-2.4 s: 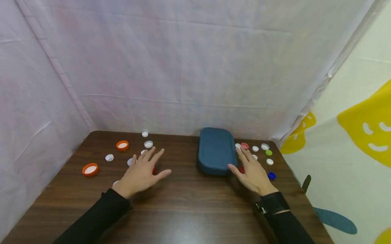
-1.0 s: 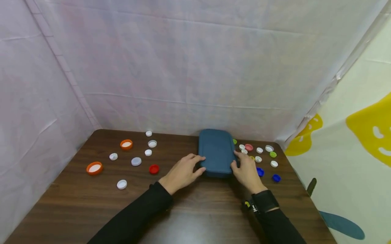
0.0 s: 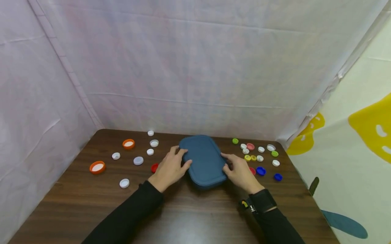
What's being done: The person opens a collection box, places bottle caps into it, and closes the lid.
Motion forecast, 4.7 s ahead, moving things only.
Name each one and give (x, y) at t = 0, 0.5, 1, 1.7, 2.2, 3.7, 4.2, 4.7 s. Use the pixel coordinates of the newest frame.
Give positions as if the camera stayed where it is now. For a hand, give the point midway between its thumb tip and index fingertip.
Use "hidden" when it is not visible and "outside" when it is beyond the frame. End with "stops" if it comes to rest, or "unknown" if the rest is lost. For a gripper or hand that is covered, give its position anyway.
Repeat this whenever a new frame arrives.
dark blue plastic box: (203, 169) (200, 175) (197, 179) stops
dark blue box lid: (203, 160) (200, 167) (197, 171) (199, 171) (199, 170) stops
left hand: (188, 156) (179, 152) (173, 155) (170, 166) (169, 165) (174, 171) stops
right hand: (221, 159) (217, 160) (214, 158) (215, 155) (215, 153) (183, 187) (184, 186) (184, 182)

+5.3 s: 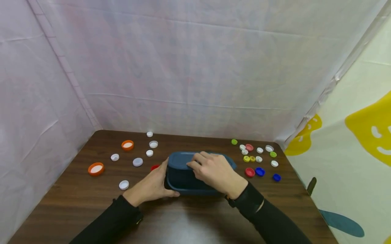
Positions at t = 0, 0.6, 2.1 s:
dark blue box lid: (201, 161) (200, 147) (197, 147)
right hand: (189, 167) (195, 143) (192, 131)

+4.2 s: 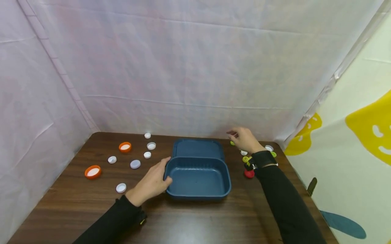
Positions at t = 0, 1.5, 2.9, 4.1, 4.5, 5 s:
green bottle cap: (233, 143) (232, 144) (222, 143) (195, 168) (192, 174) (191, 178)
right hand: (226, 135) (228, 145) (218, 144) (190, 169) (188, 175) (187, 175)

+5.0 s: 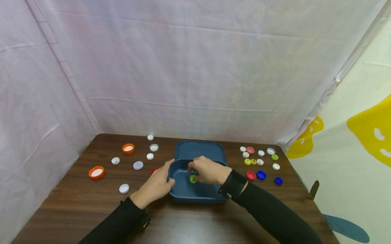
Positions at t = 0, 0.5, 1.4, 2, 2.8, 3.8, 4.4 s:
red bottle cap: (251, 176) (251, 176) (251, 176) (251, 176) (249, 168) (220, 161) (208, 180)
right hand: (189, 176) (194, 168) (222, 158) (243, 166) (243, 171) (214, 163) (202, 182)

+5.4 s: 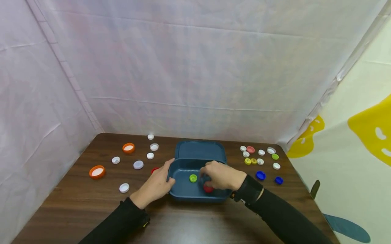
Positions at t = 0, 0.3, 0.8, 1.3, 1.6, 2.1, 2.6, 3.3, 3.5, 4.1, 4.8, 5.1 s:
blue bottle cap: (260, 176) (260, 176) (260, 176) (260, 175) (260, 174) (260, 174) (260, 174) (255, 173) (251, 170) (235, 165) (215, 172) (212, 175)
right hand: (202, 181) (203, 178) (211, 169) (228, 163) (240, 166) (253, 171) (254, 174) (249, 172) (245, 171) (228, 165) (209, 174) (207, 177)

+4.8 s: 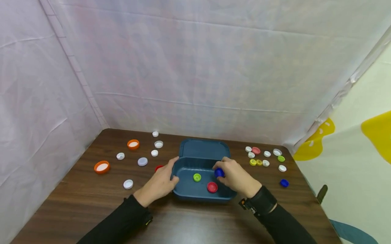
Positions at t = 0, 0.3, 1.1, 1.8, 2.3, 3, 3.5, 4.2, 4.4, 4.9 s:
pink bottle cap: (256, 150) (256, 150) (256, 150) (256, 150) (256, 150) (256, 150) (255, 150) (255, 149) (253, 150) (240, 151)
right hand: (213, 174) (211, 177) (213, 171) (224, 156) (239, 150) (253, 150) (253, 151) (251, 149) (248, 149) (234, 150)

